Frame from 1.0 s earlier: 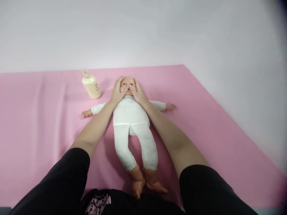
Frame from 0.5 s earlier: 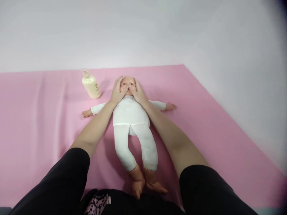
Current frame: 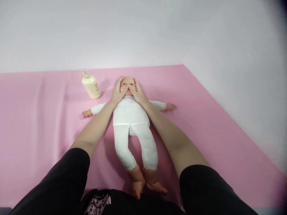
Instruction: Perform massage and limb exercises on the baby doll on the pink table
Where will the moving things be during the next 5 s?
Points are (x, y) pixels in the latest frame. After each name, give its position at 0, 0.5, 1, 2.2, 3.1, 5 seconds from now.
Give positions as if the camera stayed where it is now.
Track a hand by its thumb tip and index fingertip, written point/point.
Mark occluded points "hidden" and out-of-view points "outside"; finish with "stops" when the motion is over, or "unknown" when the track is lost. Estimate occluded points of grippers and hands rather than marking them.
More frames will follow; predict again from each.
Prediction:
left hand: (127, 88)/(125, 77) (127, 88)/(125, 77) (126, 87)/(125, 77) (125, 87)/(125, 77) (125, 86)/(125, 77) (118, 81)/(120, 78)

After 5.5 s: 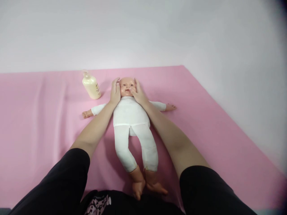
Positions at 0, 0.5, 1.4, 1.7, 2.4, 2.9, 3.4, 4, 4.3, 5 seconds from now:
left hand: (117, 84)/(119, 79) (130, 94)/(124, 78) (126, 90)/(124, 78) (119, 84)/(122, 78) (125, 89)/(122, 77) (128, 94)/(121, 77) (126, 91)/(122, 77) (127, 93)/(122, 77) (126, 90)/(122, 77) (125, 91)/(121, 77)

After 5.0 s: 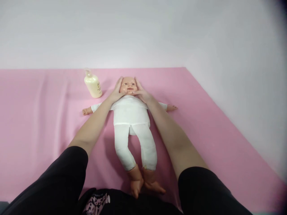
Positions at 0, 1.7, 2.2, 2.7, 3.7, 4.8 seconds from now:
left hand: (126, 90)/(123, 76) (121, 83)/(123, 76) (129, 97)/(122, 75) (129, 97)/(122, 76) (122, 96)/(122, 77) (129, 96)/(122, 75)
right hand: (131, 94)/(134, 77) (134, 86)/(133, 77) (129, 96)/(136, 77) (129, 97)/(136, 77) (134, 95)/(134, 77) (129, 96)/(136, 77)

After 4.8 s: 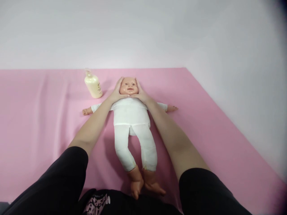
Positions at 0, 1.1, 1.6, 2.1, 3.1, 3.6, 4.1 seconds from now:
left hand: (129, 97)/(122, 76) (128, 95)/(123, 76) (123, 90)/(122, 76) (123, 86)/(123, 77) (121, 84)/(123, 76) (124, 88)/(124, 77) (122, 94)/(124, 77)

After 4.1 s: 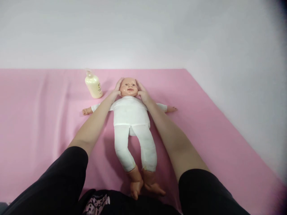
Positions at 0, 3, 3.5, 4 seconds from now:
left hand: (122, 94)/(124, 78) (128, 88)/(123, 77) (127, 87)/(121, 80) (125, 87)/(122, 79)
right hand: (135, 93)/(134, 79) (133, 85)/(134, 77) (132, 89)/(136, 81) (136, 97)/(137, 89)

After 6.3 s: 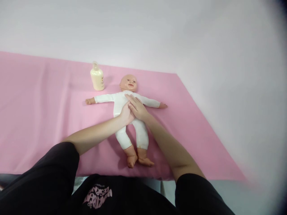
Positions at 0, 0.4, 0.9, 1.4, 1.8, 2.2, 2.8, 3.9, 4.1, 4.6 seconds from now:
left hand: (135, 100)/(141, 96) (136, 103)/(135, 94) (128, 99)/(127, 92) (125, 95)/(128, 93) (125, 96)/(128, 92) (127, 98)/(131, 94) (129, 111)/(133, 112) (130, 110)/(133, 113) (129, 103)/(134, 104) (127, 100)/(130, 96)
right hand: (128, 104)/(124, 97) (131, 106)/(130, 96) (123, 113)/(124, 101) (130, 104)/(135, 96) (122, 109)/(122, 100) (127, 104)/(128, 95) (127, 106)/(122, 99) (130, 100)/(125, 97) (132, 100)/(131, 94) (130, 104)/(126, 98)

